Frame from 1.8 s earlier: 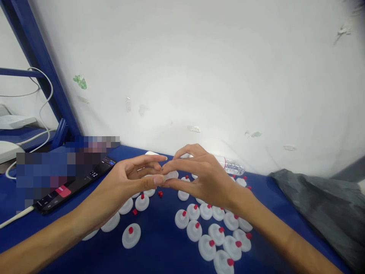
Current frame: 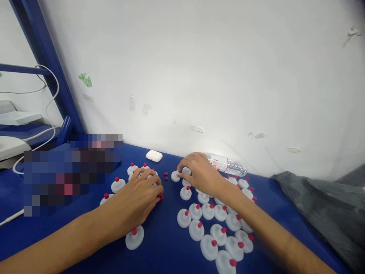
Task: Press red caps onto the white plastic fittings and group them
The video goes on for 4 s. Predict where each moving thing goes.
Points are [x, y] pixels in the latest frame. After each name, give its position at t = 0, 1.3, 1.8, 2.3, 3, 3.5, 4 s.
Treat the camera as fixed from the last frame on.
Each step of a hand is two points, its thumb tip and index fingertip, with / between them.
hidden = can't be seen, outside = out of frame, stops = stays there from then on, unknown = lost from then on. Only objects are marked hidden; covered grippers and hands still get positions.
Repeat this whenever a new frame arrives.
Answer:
white plastic fitting: [176, 177] [174, 177] [169, 176] [165, 177] [178, 177] stops
small red cap: hidden [167, 180] [166, 182] hidden hidden [179, 172] [179, 172]
left hand: [157, 194]/[161, 198] [163, 178]/[168, 179] [168, 181]/[175, 164] unknown
right hand: [176, 174]/[178, 170] [166, 185]/[169, 176] [165, 181]/[166, 183] [164, 179]/[166, 181] [176, 170]/[178, 169] [199, 183]/[196, 184] [211, 174]/[213, 178]

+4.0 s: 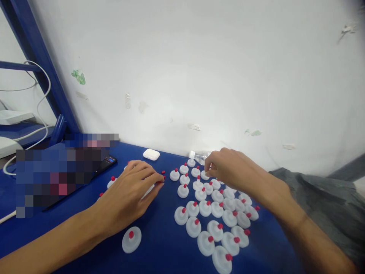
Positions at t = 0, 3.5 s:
white plastic fitting: [205, 174] [172, 153]
right hand: [207, 172]/[210, 175] [177, 154]/[175, 154]

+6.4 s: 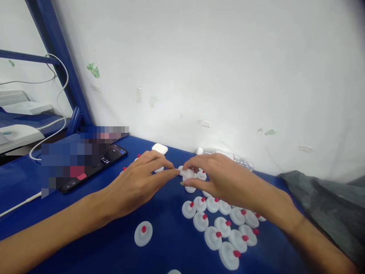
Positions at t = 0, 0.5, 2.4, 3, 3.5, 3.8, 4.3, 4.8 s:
white plastic fitting: [189, 175] [182, 173] [201, 154] hidden hidden hidden hidden hidden
small red cap: hidden [174, 179] [204, 144] hidden hidden hidden hidden hidden
white fitting with red cap: [191, 186] [191, 186] [191, 186] [176, 191] stops
right hand: [183, 184]/[183, 171] [183, 182]/[172, 170] [200, 150]/[200, 152] [172, 172]/[169, 169] [169, 178]/[166, 176] [174, 176]/[172, 182] [175, 177]/[176, 181] [234, 166]/[232, 164]

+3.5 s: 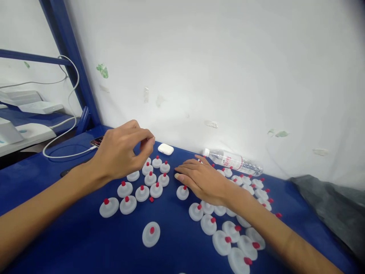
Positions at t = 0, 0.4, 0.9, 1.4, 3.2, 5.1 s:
white plastic fitting: hidden hidden hidden hidden [200, 210] [248, 203]
left hand: [152, 139]/[151, 146] [154, 146]/[153, 156] [161, 158]/[159, 168] unknown
right hand: [177, 178]/[172, 177] [181, 177]/[178, 183] [182, 178]/[183, 182] [245, 168]/[242, 167] [215, 243]/[197, 230] [247, 200]/[247, 202]

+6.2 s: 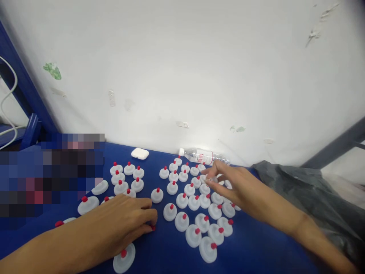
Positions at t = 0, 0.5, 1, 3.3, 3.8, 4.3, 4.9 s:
white plastic fitting: [209, 181] [187, 222] [185, 227] [151, 220] hidden hidden hidden
small red cap: [153, 228] [162, 217] hidden hidden hidden hidden hidden
white fitting with red cap: [124, 258] [131, 264] [138, 270] [133, 267] stops
white fitting with red cap: [65, 232] [65, 232] [65, 232] [65, 232] [77, 241] [87, 249] [87, 249]
white fitting with red cap: [89, 224] [89, 224] [89, 224] [89, 224] [97, 241] [104, 256] [104, 256]
white fitting with red cap: [88, 205] [88, 205] [88, 205] [88, 205] [101, 218] [112, 229] [112, 229]
white fitting with red cap: [109, 206] [109, 206] [109, 206] [109, 206] [118, 223] [126, 237] [126, 237]
white fitting with red cap: hidden [131, 199] [131, 199] [131, 199] [139, 215] [144, 224] [144, 224]
white fitting with red cap: [118, 178] [118, 178] [118, 178] [125, 182] hidden hidden hidden
white fitting with red cap: [100, 187] [100, 187] hidden [111, 189] hidden hidden hidden
white fitting with red cap: [170, 212] [170, 212] [170, 212] [170, 212] [160, 220] stops
white fitting with red cap: [182, 221] [182, 221] [182, 221] [182, 221] [172, 232] stops
white fitting with red cap: [193, 236] [193, 236] [193, 236] [193, 236] [185, 249] stops
white fitting with red cap: [202, 223] [202, 223] [202, 223] [202, 223] [198, 237] stops
white fitting with red cap: [216, 234] [216, 234] [216, 234] [216, 234] [219, 244] stops
white fitting with red cap: [225, 227] [225, 227] [225, 227] [225, 227] [232, 240] stops
white fitting with red cap: [194, 202] hidden hidden [186, 203] hidden hidden hidden
white fitting with red cap: [215, 211] hidden hidden [207, 218] hidden hidden hidden
left hand: [142, 219]/[148, 233] [152, 216]/[159, 222] [149, 228]/[174, 231] [127, 147]/[131, 149] unknown
right hand: [210, 179]/[211, 183] [163, 244]/[184, 217] [157, 237]/[178, 228] [220, 171]/[205, 165] [207, 176]/[193, 168] [217, 169]/[200, 164] [214, 168]/[196, 167]

